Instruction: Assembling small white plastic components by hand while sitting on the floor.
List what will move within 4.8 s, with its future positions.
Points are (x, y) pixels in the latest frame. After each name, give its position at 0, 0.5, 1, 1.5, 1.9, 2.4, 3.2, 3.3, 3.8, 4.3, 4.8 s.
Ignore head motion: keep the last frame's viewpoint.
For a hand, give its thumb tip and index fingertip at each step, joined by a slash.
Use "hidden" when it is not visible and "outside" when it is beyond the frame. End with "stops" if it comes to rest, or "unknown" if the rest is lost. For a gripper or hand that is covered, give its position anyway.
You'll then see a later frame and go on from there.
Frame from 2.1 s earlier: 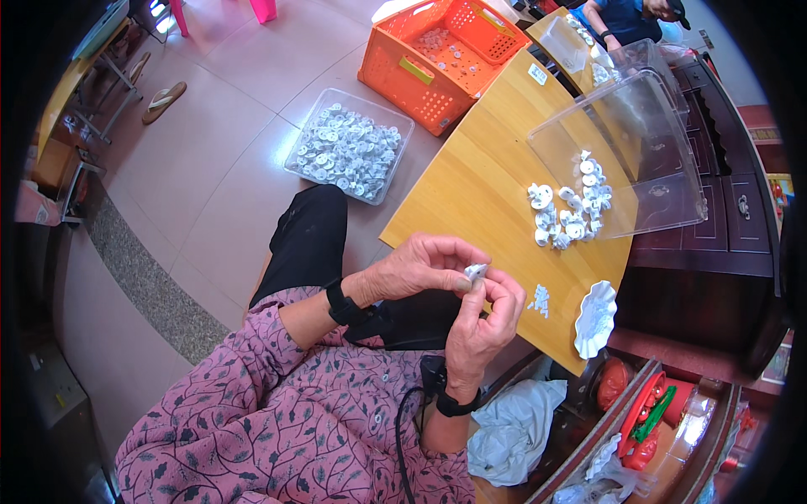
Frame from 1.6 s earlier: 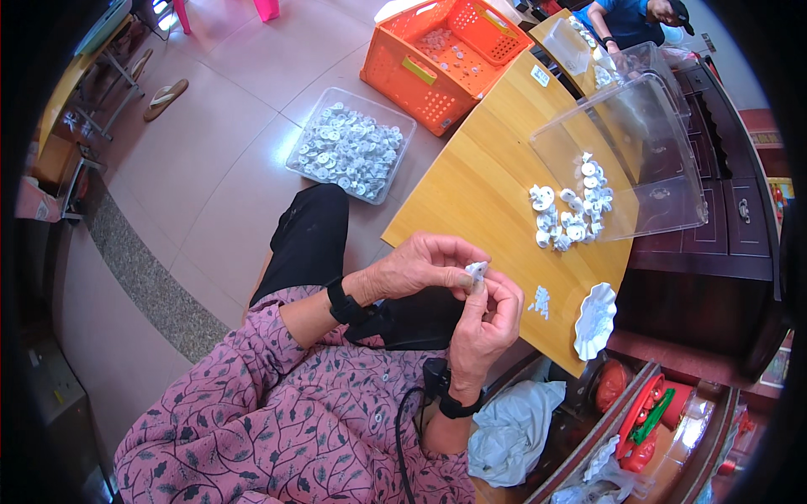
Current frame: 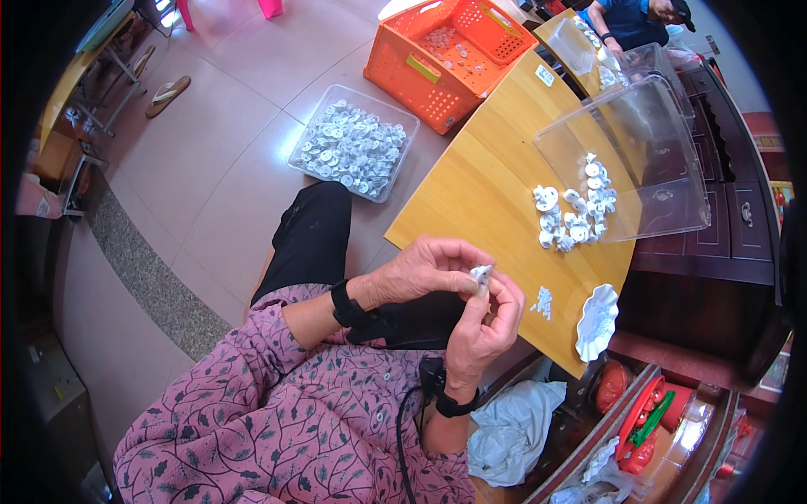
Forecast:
left hand: (472, 285)/(489, 264) (475, 284)/(490, 265) (473, 285)/(489, 265) (472, 283)/(489, 264) (469, 282)/(487, 263) (469, 280)/(486, 265) (469, 284)/(485, 270) (469, 284)/(484, 269) (465, 270)/(479, 252) stops
right hand: (482, 285)/(485, 288) (486, 285)/(486, 287) (483, 286)/(486, 288) (483, 284)/(485, 287) (480, 282)/(482, 284) (483, 287)/(483, 286) (480, 286)/(482, 287) (479, 285)/(481, 286) (490, 277)/(494, 281) (526, 318)/(533, 311) (512, 319)/(516, 309)

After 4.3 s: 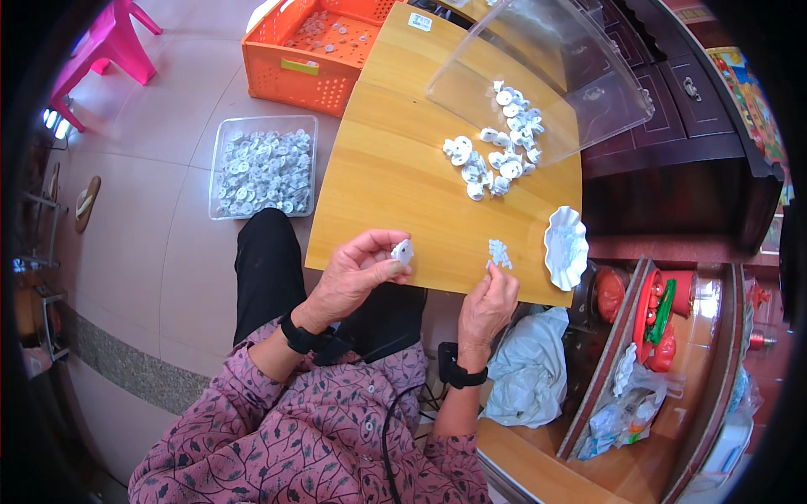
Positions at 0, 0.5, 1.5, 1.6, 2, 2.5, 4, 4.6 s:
round white plastic component: (402, 252) (399, 251) (390, 249) (392, 249) (395, 254) (406, 260) stops
left hand: (396, 263)/(405, 237) (391, 263)/(401, 235) (384, 261)/(394, 232) (384, 261)/(394, 233) (388, 265)/(398, 237) (392, 266)/(408, 243) (398, 280)/(411, 253) (396, 275)/(409, 252)
right hand: (487, 276)/(491, 266) (472, 283)/(472, 272) (477, 289)/(488, 286) (478, 291)/(488, 287) (477, 297)/(482, 291) (438, 284)/(438, 278) (417, 277)/(421, 276) (414, 276)/(416, 277)

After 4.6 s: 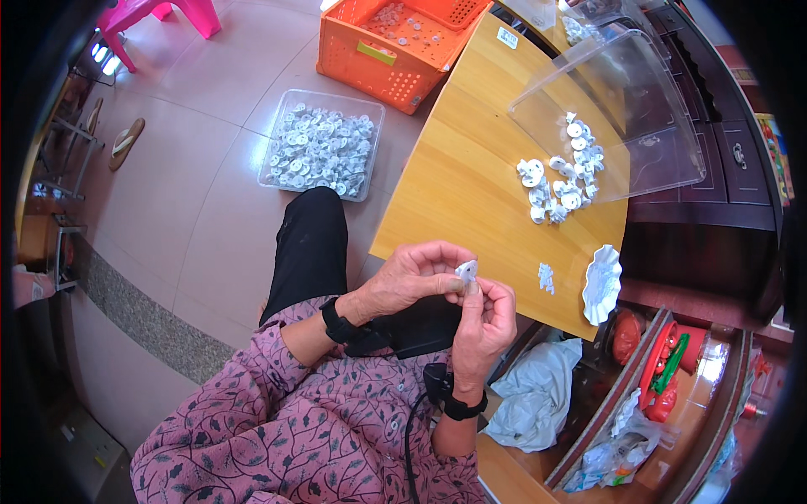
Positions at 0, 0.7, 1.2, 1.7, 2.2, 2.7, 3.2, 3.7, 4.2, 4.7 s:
round white plastic component: (467, 271) (467, 274) (461, 276) (467, 276) (464, 292) (466, 291) (469, 286) stops
left hand: (457, 280)/(471, 260) (459, 284)/(472, 263) (454, 289)/(470, 267) (461, 288)/(476, 265) (463, 310)/(482, 284) (465, 310)/(479, 286) (466, 301)/(482, 277) stops
right hand: (473, 285)/(473, 285) (472, 285)/(474, 291) (466, 287)/(472, 289) (470, 290)/(473, 292) (470, 298)/(477, 302) (468, 301)/(474, 305) (475, 298)/(474, 300) stops

